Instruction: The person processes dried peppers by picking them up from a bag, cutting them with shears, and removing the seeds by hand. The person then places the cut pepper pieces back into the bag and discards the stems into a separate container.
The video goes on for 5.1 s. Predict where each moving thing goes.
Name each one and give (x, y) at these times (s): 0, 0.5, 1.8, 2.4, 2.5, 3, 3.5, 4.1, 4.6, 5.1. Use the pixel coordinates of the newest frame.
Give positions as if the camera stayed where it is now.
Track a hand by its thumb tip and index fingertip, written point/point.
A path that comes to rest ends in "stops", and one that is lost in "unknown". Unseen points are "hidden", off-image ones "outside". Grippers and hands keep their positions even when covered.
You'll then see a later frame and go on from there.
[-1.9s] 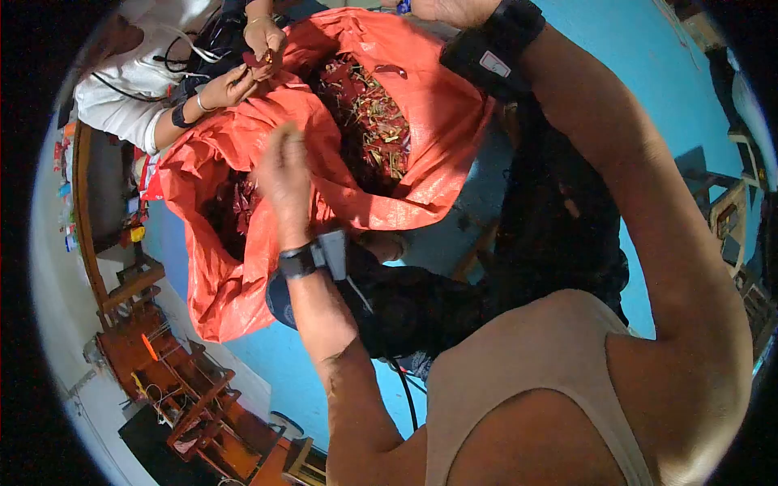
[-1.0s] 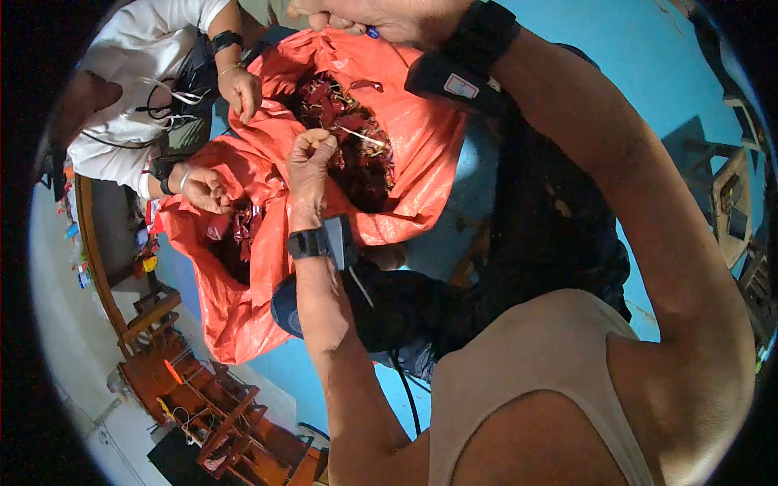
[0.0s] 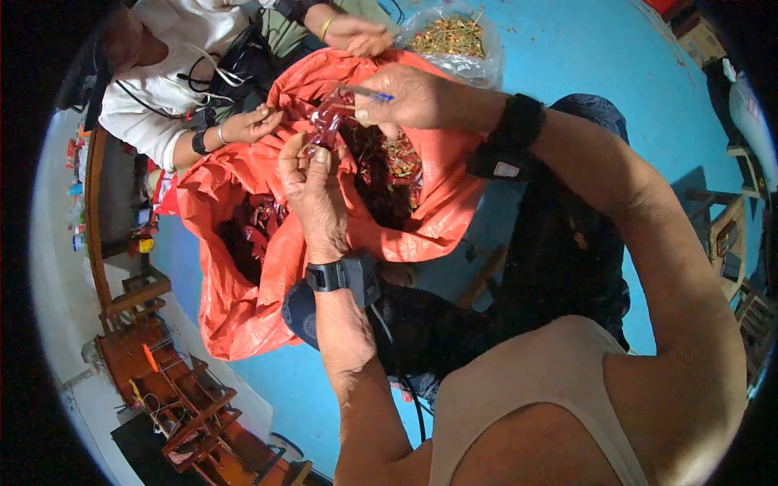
blue-handled shears: (368, 94) (400, 39) hidden outside (414, 3) (364, 122) (348, 111) (365, 112) (386, 140) (395, 158)
dried red pepper: hidden hidden hidden (360, 134) (357, 131) (348, 149) (336, 150) (355, 163) (374, 198) (384, 202)
left hand: (324, 149)/(304, 134) (328, 149)/(310, 133) (341, 155)/(333, 144) (368, 148)/(362, 145) (361, 137)/(360, 139) (351, 141)/(346, 134) (339, 144)/(344, 120) (358, 147)/(366, 141) (382, 174)/(397, 160) (375, 180)/(403, 199)
right hand: (357, 117)/(369, 121) (379, 56)/(383, 48) (425, 20)/outside (430, 8)/outside (424, 10)/outside (380, 120)/(355, 115) (350, 135)/(352, 128) (360, 134)/(379, 124) (386, 171)/(394, 158) (382, 193)/(400, 176)

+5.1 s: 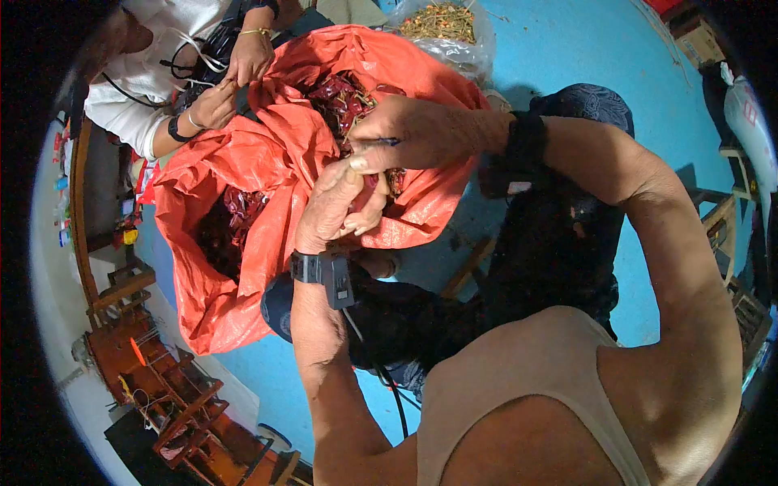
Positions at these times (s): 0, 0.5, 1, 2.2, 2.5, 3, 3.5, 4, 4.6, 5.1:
blue-handled shears: (377, 142) (334, 68) (341, 123) (434, 9) (433, 5) outside outside outside (375, 30) (322, 130)
dried red pepper: (365, 188) (320, 124) (333, 165) hidden hidden hidden hidden hidden hidden hidden
dried red pepper: hidden hidden hidden hidden hidden hidden hidden hidden (335, 104) (348, 164)
left hand: (356, 165)/(385, 185) (305, 116)/(322, 114) (354, 153)/(350, 138) (220, 182)/(236, 167) (368, 115)/(368, 108) (397, 108)/(394, 101) (387, 97)/(384, 92) (406, 101)/(401, 98) (327, 110)/(315, 93) (337, 141)/(347, 134)
right hand: (363, 179)/(383, 161) (308, 105)/(324, 118) (333, 163)/(371, 155) outside outside outside outside outside (345, 41)/(379, 54) (320, 133)/(327, 120)

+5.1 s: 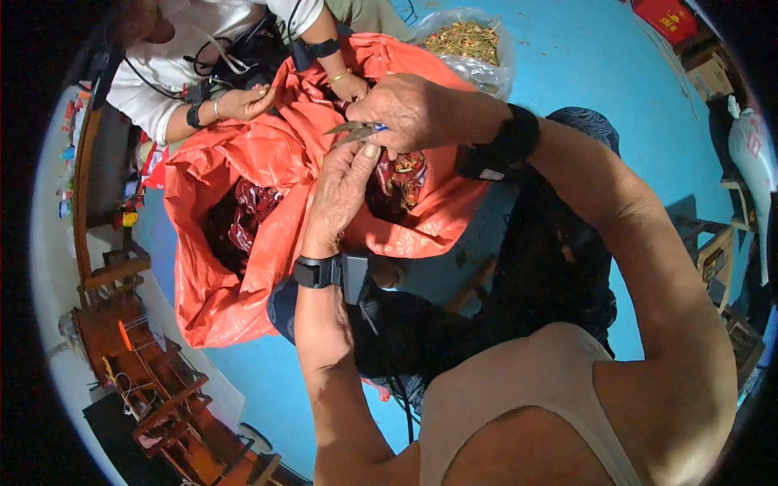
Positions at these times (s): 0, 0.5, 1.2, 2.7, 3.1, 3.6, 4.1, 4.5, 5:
blue-handled shears: (360, 130) (369, 126) (437, 37) (436, 49) (377, 69) (382, 89) (380, 94) (397, 51) (412, 25)
dried red pepper: (381, 168) (371, 170) (322, 159) hidden hidden hidden hidden hidden hidden
dried red pepper: hidden hidden hidden (346, 120) (332, 122) (355, 133) (345, 141) hidden hidden
left hand: (372, 143)/(379, 138) (370, 152)/(376, 145) (299, 145)/(302, 141) (347, 126)/(346, 114) (331, 126)/(331, 119) (350, 133)/(346, 119) (326, 127)/(320, 121) (335, 143)/(342, 141) (425, 176)/(422, 174)
right hand: (358, 133)/(365, 121) (354, 147)/(387, 140) outside/(415, 0) (393, 36)/(405, 54) (362, 92)/(376, 107) (369, 119)/(391, 128) (368, 121)/(378, 123) (386, 67)/(405, 78) (396, 49)/(407, 61)

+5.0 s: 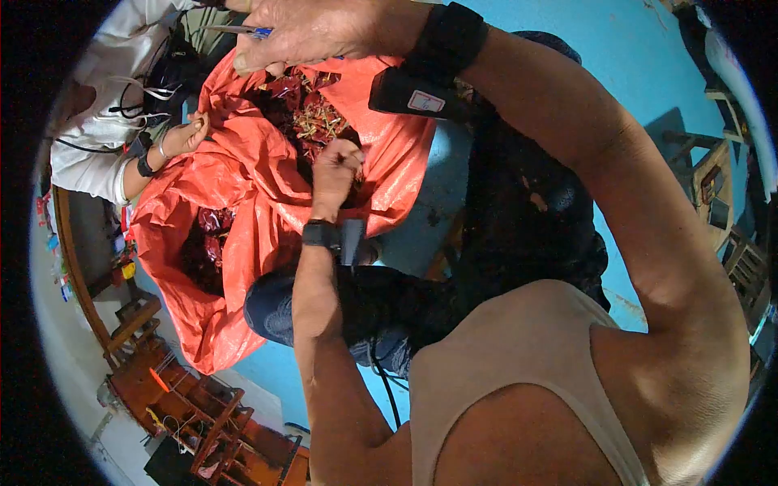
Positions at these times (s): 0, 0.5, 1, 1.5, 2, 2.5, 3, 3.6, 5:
blue-handled shears: (247, 30) (262, 40) (253, 31) (263, 48) (257, 86) (260, 58) (250, 60) (251, 121) (303, 21)
dried red pepper: (353, 158) (209, 223) hidden hidden hidden hidden hidden hidden hidden
dried red pepper: hidden hidden (317, 143) (271, 133) hidden hidden hidden hidden hidden
dried red pepper: hidden hidden hidden hidden hidden hidden (283, 128) (256, 158) (260, 174)
left hand: (358, 153)/(354, 152) (207, 207)/(217, 200) (340, 153)/(329, 145) (267, 142)/(266, 133) (175, 240)/(183, 218) (327, 170)/(322, 157) (287, 137)/(277, 124) (264, 153)/(266, 146) (268, 166)/(261, 153)
right hand: (236, 66)/(262, 65) (239, 70)/(261, 71) (248, 54)/(281, 53) (257, 80)/(276, 76) (251, 116)/(275, 113) (249, 96)/(271, 89) (242, 90)/(260, 84) (252, 151)/(274, 130) outside/(269, 3)

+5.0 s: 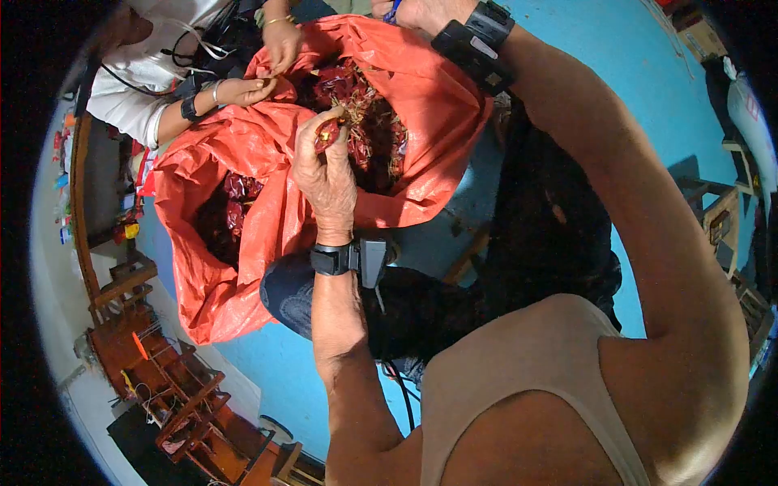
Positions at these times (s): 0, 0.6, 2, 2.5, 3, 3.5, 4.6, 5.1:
blue-handled shears: (393, 10) (392, 33) (423, 28) (416, 41) (417, 55) (419, 43) (426, 43) (417, 47)
dried red pepper: hidden hidden hidden (389, 145) (378, 146) (356, 132) hidden hidden
left hand: (338, 128)/(334, 115) (324, 126)/(331, 122) (354, 155)/(350, 146) (371, 144)/(369, 144) (392, 143)/(379, 141) (349, 141)/(350, 138) (392, 194)/(385, 189) (376, 174)/(368, 170)
right hand: outside outside outside (351, 3)/(367, 14) (348, 14)/(357, 30) (347, 8)/(348, 25) (356, 2)/(360, 17) (346, 11)/(351, 26)

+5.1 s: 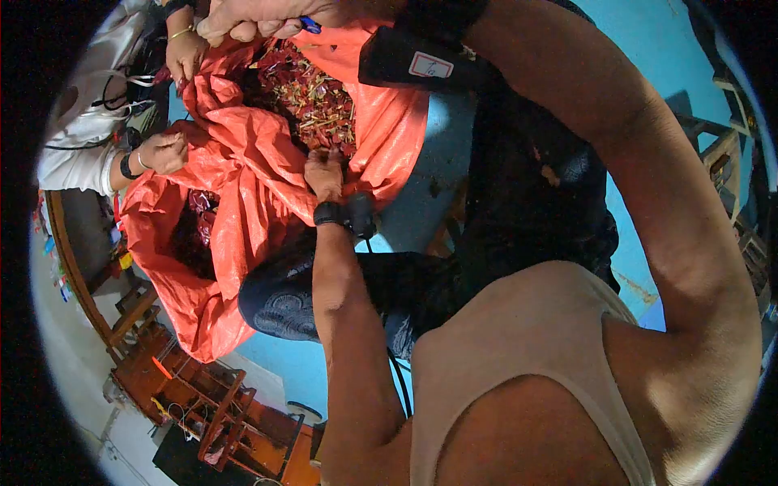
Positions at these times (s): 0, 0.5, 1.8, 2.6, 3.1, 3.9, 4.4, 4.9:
blue-handled shears: (310, 24) (314, 36) (256, 83) (237, 53) (239, 75) (240, 73) (266, 45) (298, 18)
dried red pepper: (326, 151) (277, 127) hidden hidden hidden hidden hidden hidden
small orange dried pepper: hidden (335, 142) (335, 142) (346, 137) (247, 129) (222, 148) hidden hidden
left hand: (334, 153)/(326, 150) (279, 129)/(275, 115) (187, 197)/(195, 179) (346, 140)/(337, 130) (268, 119)/(259, 119) (235, 131)/(255, 121) unknown
right hand: (210, 21)/(224, 32) (202, 33)/(212, 52) (260, 111)/(278, 86) (251, 65)/(270, 45) (236, 111)/(262, 83) (233, 120)/(261, 121) unknown

